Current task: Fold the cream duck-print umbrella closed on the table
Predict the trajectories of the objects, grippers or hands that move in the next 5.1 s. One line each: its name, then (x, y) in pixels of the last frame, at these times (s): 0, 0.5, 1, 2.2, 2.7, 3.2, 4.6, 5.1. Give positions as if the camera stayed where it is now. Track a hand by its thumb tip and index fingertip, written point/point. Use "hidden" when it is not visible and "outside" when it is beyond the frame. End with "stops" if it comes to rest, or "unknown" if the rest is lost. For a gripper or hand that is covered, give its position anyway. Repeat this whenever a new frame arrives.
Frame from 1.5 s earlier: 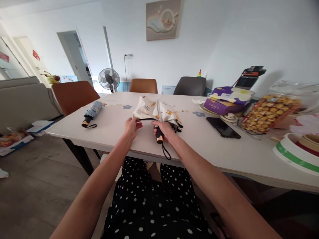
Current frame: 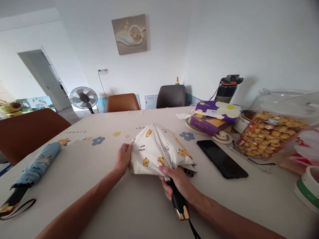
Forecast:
cream duck-print umbrella: (159, 155) (168, 147) (169, 144) (160, 131) (161, 133) (161, 130) (159, 135) (165, 136)
left hand: (133, 145)/(132, 148) (142, 140)/(143, 143) (146, 146)/(140, 140) (144, 150)/(145, 145) (144, 134)/(145, 134) (157, 128)/(156, 128) (139, 138)/(140, 135) (168, 138)/(167, 133)
right hand: (160, 165)/(164, 180) (171, 154)/(172, 169) (171, 153)/(174, 166) (156, 138)/(157, 147) (154, 139)/(157, 144) (154, 142)/(156, 148) (153, 139)/(154, 144) (154, 139)/(153, 145)

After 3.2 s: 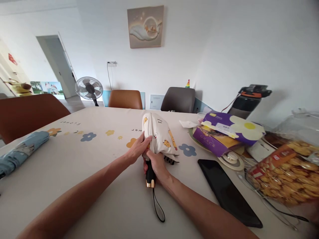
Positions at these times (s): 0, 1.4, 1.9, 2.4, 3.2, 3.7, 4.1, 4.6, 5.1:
cream duck-print umbrella: (156, 138) (152, 144) (159, 147) (162, 147) (152, 140) (150, 140) (152, 140) (154, 142) (155, 142)
left hand: (151, 135)/(151, 134) (131, 141)/(134, 138) (162, 150)/(162, 144) (166, 140)/(168, 141) (126, 135)/(129, 141) (126, 134)/(127, 136) (128, 136)/(129, 139) (128, 141)/(129, 144) (137, 139)/(144, 137)

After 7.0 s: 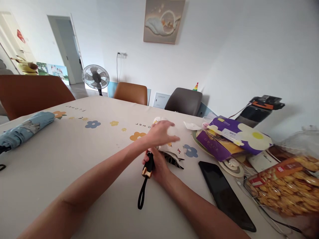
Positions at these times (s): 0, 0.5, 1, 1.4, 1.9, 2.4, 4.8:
cream duck-print umbrella: (162, 143) (159, 141) (161, 142) (164, 140) (161, 137) (154, 136) (156, 137)
left hand: (178, 139)/(175, 126) (174, 150)/(174, 150) (170, 132)/(172, 132) (158, 114)/(164, 111) (144, 110)/(149, 117) (119, 131)/(125, 134) unknown

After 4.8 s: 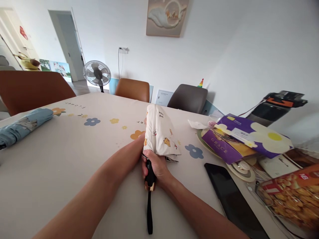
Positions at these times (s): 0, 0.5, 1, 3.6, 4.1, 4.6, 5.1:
cream duck-print umbrella: (158, 136) (157, 131) (159, 134) (163, 138) (164, 140) (166, 137) (158, 133)
right hand: (144, 151)/(144, 161) (142, 149)/(140, 162) (148, 143)/(147, 153) unknown

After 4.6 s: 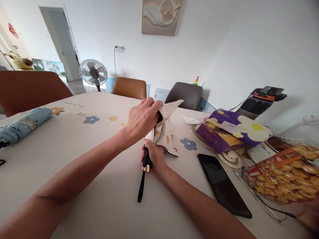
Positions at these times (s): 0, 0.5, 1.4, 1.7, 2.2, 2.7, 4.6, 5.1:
cream duck-print umbrella: (161, 130) (155, 127) (151, 128) (151, 129) (155, 130) (154, 130) (157, 137) (157, 139)
left hand: (153, 111)/(160, 107) (128, 110)/(136, 102) (115, 127)/(124, 126) (119, 126)/(124, 125) (150, 125)/(152, 116) (155, 116)/(151, 113) (168, 136)/(168, 142) (159, 131)/(160, 133)
right hand: (144, 140)/(144, 148) (144, 139)/(142, 145) (145, 140)/(146, 148) (144, 142)/(145, 148) (142, 142)/(145, 147) (142, 144)/(143, 150) (151, 134)/(144, 138) (144, 142)/(145, 147)

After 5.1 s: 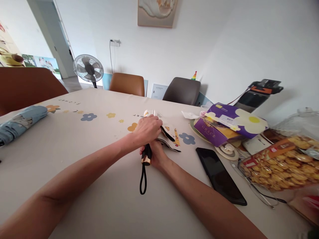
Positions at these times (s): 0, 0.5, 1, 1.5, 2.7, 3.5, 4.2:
cream duck-print umbrella: (157, 134) (158, 129) (153, 127) (156, 122) (161, 125) (151, 119) (152, 124)
left hand: (158, 126)/(159, 128) (138, 113)/(138, 114) (128, 116)/(127, 119) (128, 118)/(127, 122) (157, 120)/(155, 116) (149, 113)/(154, 115) (156, 122)/(153, 125)
right hand: (143, 138)/(144, 142) (148, 129)/(146, 138) (143, 133)/(143, 143) (153, 127)/(153, 134) (152, 131)/(149, 139) (144, 131)/(140, 137) (142, 133)/(143, 139)

